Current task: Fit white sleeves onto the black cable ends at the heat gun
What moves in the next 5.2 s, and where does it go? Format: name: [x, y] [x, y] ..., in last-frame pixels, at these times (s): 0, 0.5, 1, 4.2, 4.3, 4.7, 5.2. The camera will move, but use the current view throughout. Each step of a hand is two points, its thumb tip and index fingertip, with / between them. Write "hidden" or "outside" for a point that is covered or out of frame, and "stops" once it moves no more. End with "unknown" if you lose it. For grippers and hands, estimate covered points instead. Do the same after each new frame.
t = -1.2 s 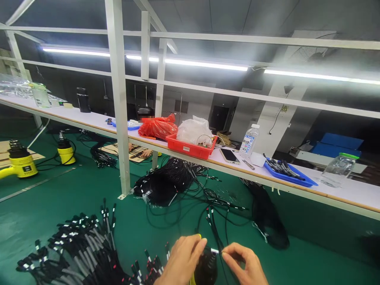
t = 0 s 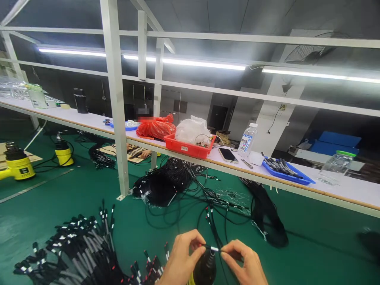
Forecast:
black cable with white sleeve: hidden hidden hidden [224, 278] [225, 273] [216, 255] [216, 251]
left hand: [201, 247]/[204, 245] [202, 243]/[201, 256] [201, 238]/[201, 261] [207, 273]/[210, 280] [204, 271]/[206, 276] [203, 245]/[199, 262] [204, 245]/[202, 256]
right hand: [222, 251]/[222, 257] [221, 249]/[225, 267] [220, 248]/[226, 271] unknown

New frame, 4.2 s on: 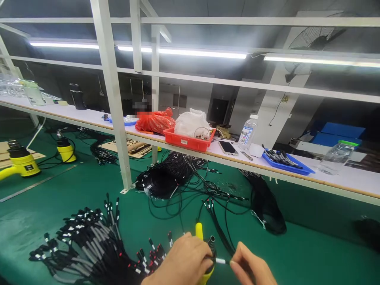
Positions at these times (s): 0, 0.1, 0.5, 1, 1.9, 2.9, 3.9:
black cable with white sleeve: [223, 261] [224, 257] [215, 241] [215, 238] stops
left hand: [207, 257]/[209, 263] [204, 255]/[206, 259] [203, 233]/[200, 248] [204, 233]/[202, 242] [203, 232]/[202, 244] [202, 234]/[205, 235] [204, 228]/[199, 245]

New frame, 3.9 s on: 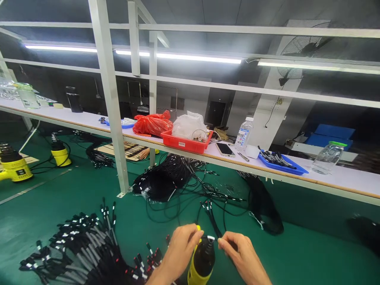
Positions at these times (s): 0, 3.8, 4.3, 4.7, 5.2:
black cable with white sleeve: hidden [218, 263] [215, 243] [214, 239] [215, 239]
left hand: [202, 229]/[197, 247] [198, 263]/[200, 271] [202, 237]/[200, 249] [202, 237]/[200, 245] [203, 235]/[202, 240]
right hand: [218, 238]/[222, 256] [221, 258]/[234, 272] [219, 240]/[231, 252] [218, 236]/[228, 248] [221, 237]/[225, 250]

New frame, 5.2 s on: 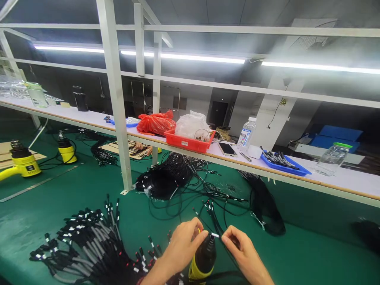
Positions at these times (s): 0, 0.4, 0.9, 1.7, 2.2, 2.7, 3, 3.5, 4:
black cable with white sleeve: [217, 236] [216, 236] [216, 236] [215, 237] [216, 236] [215, 236] [217, 234] [229, 229] [232, 223]
left hand: [205, 231]/[204, 237] [204, 230]/[201, 241] [204, 228]/[202, 244] [203, 230]/[204, 237] [203, 228]/[201, 242] [202, 225]/[198, 244] [205, 230]/[205, 234] [181, 279]/[186, 265] outside
right hand: [222, 234]/[227, 247] [222, 235]/[225, 246] [222, 236]/[224, 247] [222, 238]/[223, 251] [223, 238]/[226, 249] [221, 236]/[223, 251] [222, 237]/[226, 248] [233, 233]/[229, 246] [235, 227]/[231, 240]

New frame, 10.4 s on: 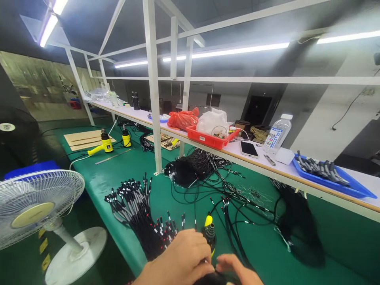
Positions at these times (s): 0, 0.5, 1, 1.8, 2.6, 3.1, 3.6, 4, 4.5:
black cable with white sleeve: [216, 275] [213, 248] [215, 229] [214, 223] [215, 223] [214, 222] [215, 222] [214, 222] [216, 220]
left hand: [214, 270]/[213, 271] [205, 249]/[202, 250] [202, 219]/[199, 231] [204, 216]/[203, 224] [204, 215]/[201, 225] [204, 214]/[202, 226] [204, 216]/[203, 223] [204, 215]/[202, 221] [204, 213]/[204, 219]

